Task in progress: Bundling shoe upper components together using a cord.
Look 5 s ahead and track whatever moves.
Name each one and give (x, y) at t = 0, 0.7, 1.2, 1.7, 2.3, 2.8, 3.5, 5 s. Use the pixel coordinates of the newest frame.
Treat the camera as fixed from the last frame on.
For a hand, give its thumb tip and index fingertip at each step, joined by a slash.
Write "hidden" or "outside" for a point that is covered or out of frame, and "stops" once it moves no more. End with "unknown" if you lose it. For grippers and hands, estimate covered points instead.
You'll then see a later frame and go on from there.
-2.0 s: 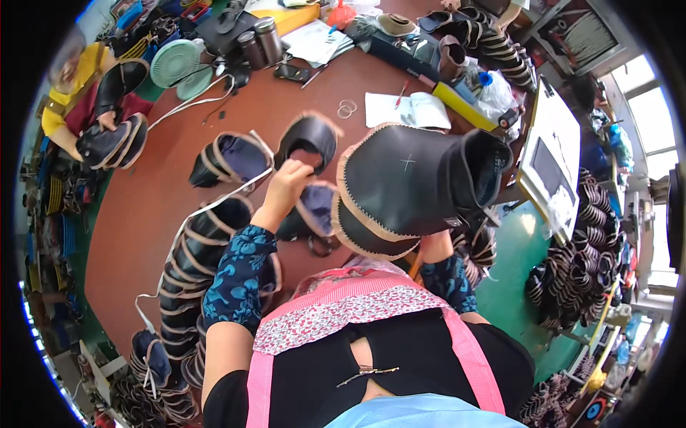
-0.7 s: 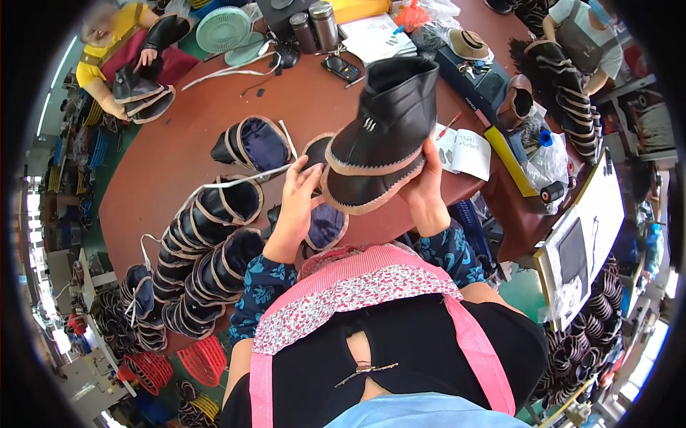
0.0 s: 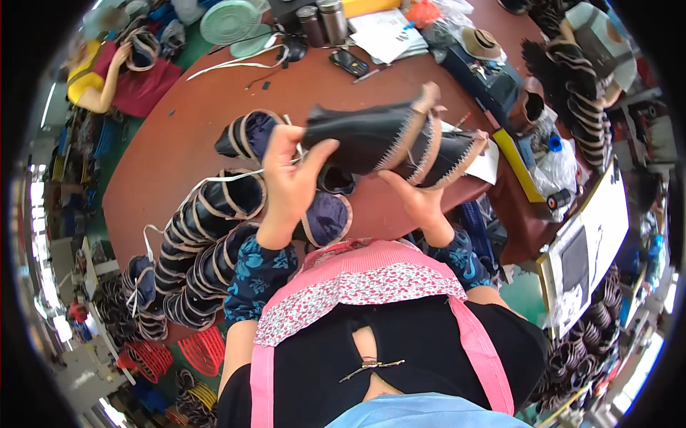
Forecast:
black leather boot upper: (364, 136) (335, 105) (320, 111) stops
black leather boot upper: (420, 152) (404, 133) (360, 146) (396, 142) (395, 122) (386, 149) (321, 131) (282, 131)
black leather boot upper: (456, 155) (460, 149) (414, 174) (435, 154) (458, 132) (464, 173) (424, 150) (421, 167)
left hand: (332, 143)/(314, 135) (332, 114)/(341, 111) (330, 107)/(336, 113) (394, 174)/(337, 93) (387, 162)/(343, 104) (350, 179)/(344, 149) (292, 155)/(286, 144) (244, 166)/(242, 153)
right hand: (383, 176)/(402, 144) (445, 140)/(436, 125) (374, 174)/(370, 147) (431, 151)/(410, 137) (421, 153)/(416, 119) (421, 177)/(405, 154) (397, 178)/(395, 157) (413, 218)/(411, 188)

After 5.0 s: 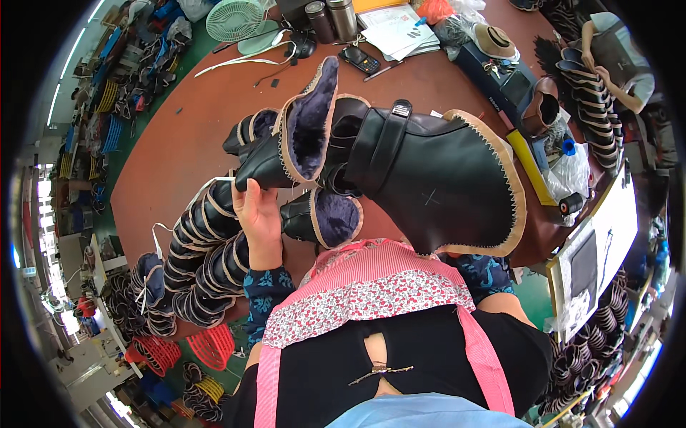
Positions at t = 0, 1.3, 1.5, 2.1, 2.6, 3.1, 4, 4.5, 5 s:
black leather boot upper: (289, 139) (461, 147) (438, 165) (383, 208) (381, 208) (451, 146) (395, 182) (429, 147) (391, 213)
black leather boot upper: (439, 177) (381, 133) (417, 124) (385, 165) (388, 164) (326, 191) (334, 227) (302, 185) (459, 211)
left hand: (251, 178)/(248, 165) (388, 208)/(374, 179) (397, 224)/(382, 197) (353, 178)/(364, 171) (353, 175)/(367, 173) (286, 174)/(293, 152) (357, 176)/(367, 179) (244, 165)/(280, 149) (368, 193)/(371, 188)
right hand: (427, 229)/(427, 199) (424, 173)/(423, 137) (458, 152)/(439, 135) (429, 158)/(407, 153) (425, 160)/(409, 154) (504, 136)/(466, 119) (410, 156)/(384, 153) (471, 135)/(457, 125) (404, 240)/(412, 191)

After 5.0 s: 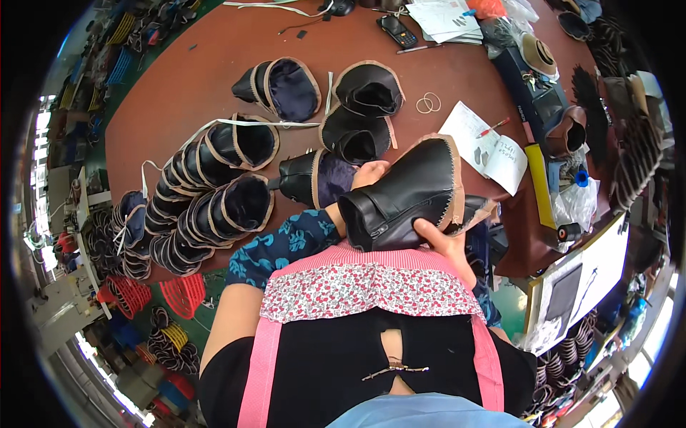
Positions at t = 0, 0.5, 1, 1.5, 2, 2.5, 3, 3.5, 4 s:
black leather boot upper: (369, 89) (376, 95) (435, 120) (432, 140) (430, 140) (324, 124) (387, 167) (416, 155) (271, 167)
black leather boot upper: (405, 195) (477, 140) (429, 125) (388, 115) (387, 124) (469, 144) (460, 144) (485, 149) (307, 147)
black leather boot upper: (475, 212) (534, 172) hidden hidden hidden (524, 174) (504, 147) (520, 141) (504, 153)
left hand: (383, 167)/(387, 163) (383, 118)/(377, 108) (438, 209)/(446, 198) (451, 244)/(465, 222) (454, 245)/(457, 233) (303, 162)/(305, 141) (371, 231)/(367, 199) (395, 224)/(395, 195) (267, 176)/(275, 157)
right hand: (418, 228)/(436, 178) (481, 166)/(504, 141) (476, 148)/(464, 125) (474, 148)/(460, 137) (506, 145)/(493, 132) (482, 179)/(496, 142) (468, 150)/(472, 129) (505, 148)/(478, 133) (556, 174)/(535, 132)

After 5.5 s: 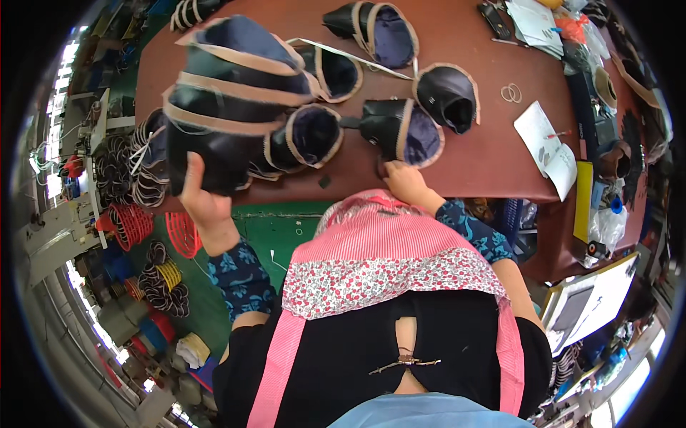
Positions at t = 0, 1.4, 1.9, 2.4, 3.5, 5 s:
black leather boot upper: (212, 152) (325, 133) (344, 112) (359, 148) (346, 138) hidden
black leather boot upper: (225, 110) (359, 94) (388, 81) (410, 134) (360, 133) hidden
black leather boot upper: (244, 53) (377, 53) (394, 38) (453, 107) (408, 125) hidden
black leather boot upper: (401, 132) (401, 132) (401, 132) (401, 132) (401, 132) (453, 185)
black-handled scissors: (383, 168) (427, 129) (467, 154) (500, 164) (488, 177) (488, 177)
left hand: (194, 154)/(189, 131) (338, 133)/(335, 105) (362, 157)/(362, 134) (367, 185)/(369, 160) (333, 135)/(327, 121) (399, 144)/(398, 132)
right hand: (387, 177)/(389, 166) (424, 150)/(444, 128) (470, 147)/(479, 134) (498, 161)/(507, 160) (355, 142)/(370, 123) (499, 195)/(476, 168)

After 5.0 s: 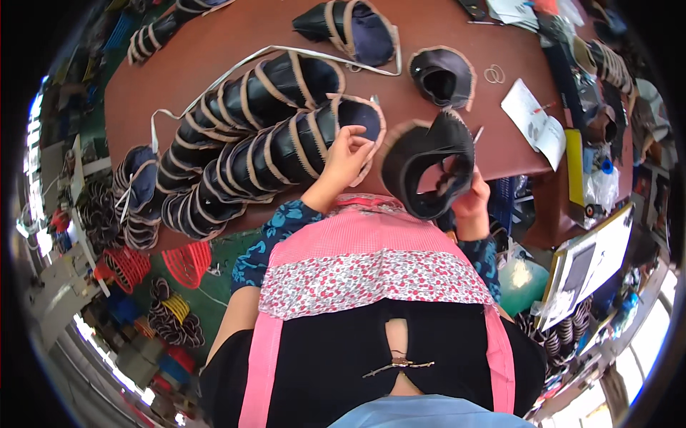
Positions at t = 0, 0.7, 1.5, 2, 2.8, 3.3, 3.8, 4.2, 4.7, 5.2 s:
black leather boot upper: (443, 77) (443, 77) (443, 77) (459, 65) (389, 137) (406, 143) stops
black leather boot upper: (429, 166) (378, 132) (368, 129) (356, 138) (356, 138) (356, 138) (356, 138) hidden hidden hidden
black leather boot upper: (315, 21) (315, 21) (315, 21) (315, 21) (315, 21) (317, 29) (377, 4) (422, 13) (420, 11) (431, 18)
black leather boot upper: (364, 32) (364, 32) (364, 32) (364, 32) (364, 32) (364, 35) (426, 2) (474, 13) (470, 26) (483, 38)
left hand: (368, 142)/(365, 131) (357, 153)/(346, 120) (361, 156)/(347, 123) (449, 93)/(451, 76) (346, 140)/(338, 124) (308, 16)/(296, 38) (352, 33)/(346, 23) (415, 58)/(397, 27) (409, 30)/(405, 19) (421, 38)/(391, 0)
right hand: (480, 169)/(450, 148) (370, 119)/(371, 125) (407, 113)/(400, 116) (483, 93)/(471, 86) (382, 150)/(376, 133) (390, 37)/(384, 41) (398, 64)/(389, 44) (448, 78)/(432, 52) (452, 57)/(425, 49) (458, 65)/(429, 55)

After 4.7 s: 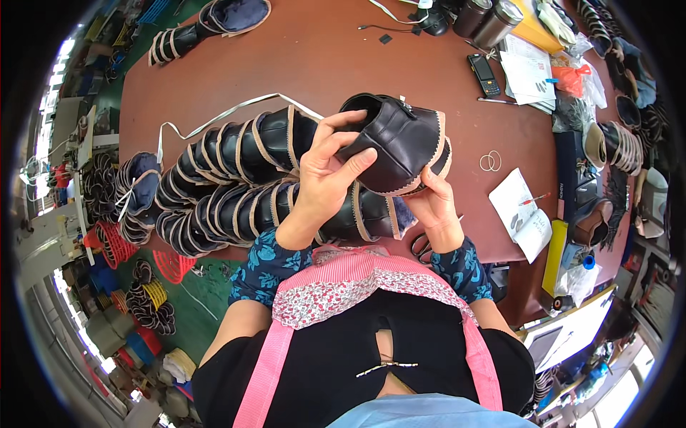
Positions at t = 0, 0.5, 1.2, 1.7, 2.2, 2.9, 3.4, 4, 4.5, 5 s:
black leather boot upper: (388, 142) (387, 182) (419, 215) (409, 237) (300, 194) (289, 245) (288, 156) (277, 142) (267, 144) (262, 149)
black leather boot upper: (443, 158) (446, 202) (491, 243) (485, 256) (453, 222) (356, 246) (328, 139) (287, 131) (276, 136) (276, 143)
long stack of nested boot uppers: (236, 152) (236, 152) (236, 152) (236, 152) (236, 152) (236, 152) (236, 152) (194, 166) (191, 169) (206, 162)
left hand: (374, 158)/(374, 142) (375, 185)/(354, 135) (397, 265)/(358, 181) (356, 251)/(351, 214) (266, 208)/(269, 187) (309, 217)/(313, 197) (265, 212)/(261, 200) (158, 206)/(152, 202) (160, 193)/(143, 181) (178, 178)/(175, 165)
right hand: (426, 168)/(407, 144) (428, 182)/(407, 158) (457, 208)/(450, 164) (405, 246)/(400, 217) (394, 232)/(395, 212) (350, 249)/(350, 223) (314, 128)/(330, 133) (294, 110)/(305, 100) (290, 128)/(300, 122) (289, 132)/(298, 130)

